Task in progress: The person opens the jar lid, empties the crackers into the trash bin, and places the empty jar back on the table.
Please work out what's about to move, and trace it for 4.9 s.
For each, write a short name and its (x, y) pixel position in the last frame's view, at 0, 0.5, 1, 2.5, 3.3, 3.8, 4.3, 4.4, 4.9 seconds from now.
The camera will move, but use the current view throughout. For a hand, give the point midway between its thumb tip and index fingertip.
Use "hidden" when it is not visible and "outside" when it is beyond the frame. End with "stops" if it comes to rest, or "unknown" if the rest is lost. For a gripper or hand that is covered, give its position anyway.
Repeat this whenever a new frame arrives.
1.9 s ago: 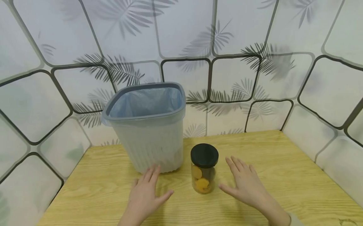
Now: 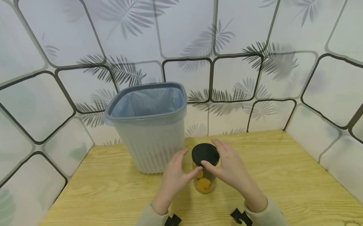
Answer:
black round jar lid: (205, 154) (205, 154) (205, 154) (205, 155) (202, 157) (201, 160) stops
left hand: (194, 158) (192, 161) (198, 163) (200, 165) (200, 168) (200, 169) (202, 166) stops
right hand: (207, 150) (205, 150) (203, 151) (201, 153) (199, 156) (197, 158) (197, 158) unknown

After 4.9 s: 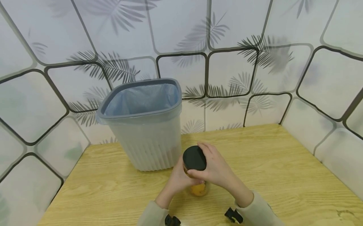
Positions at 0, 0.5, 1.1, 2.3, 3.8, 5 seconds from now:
right hand: (193, 156) (193, 158) (192, 160) (192, 163) (194, 163) (198, 162)

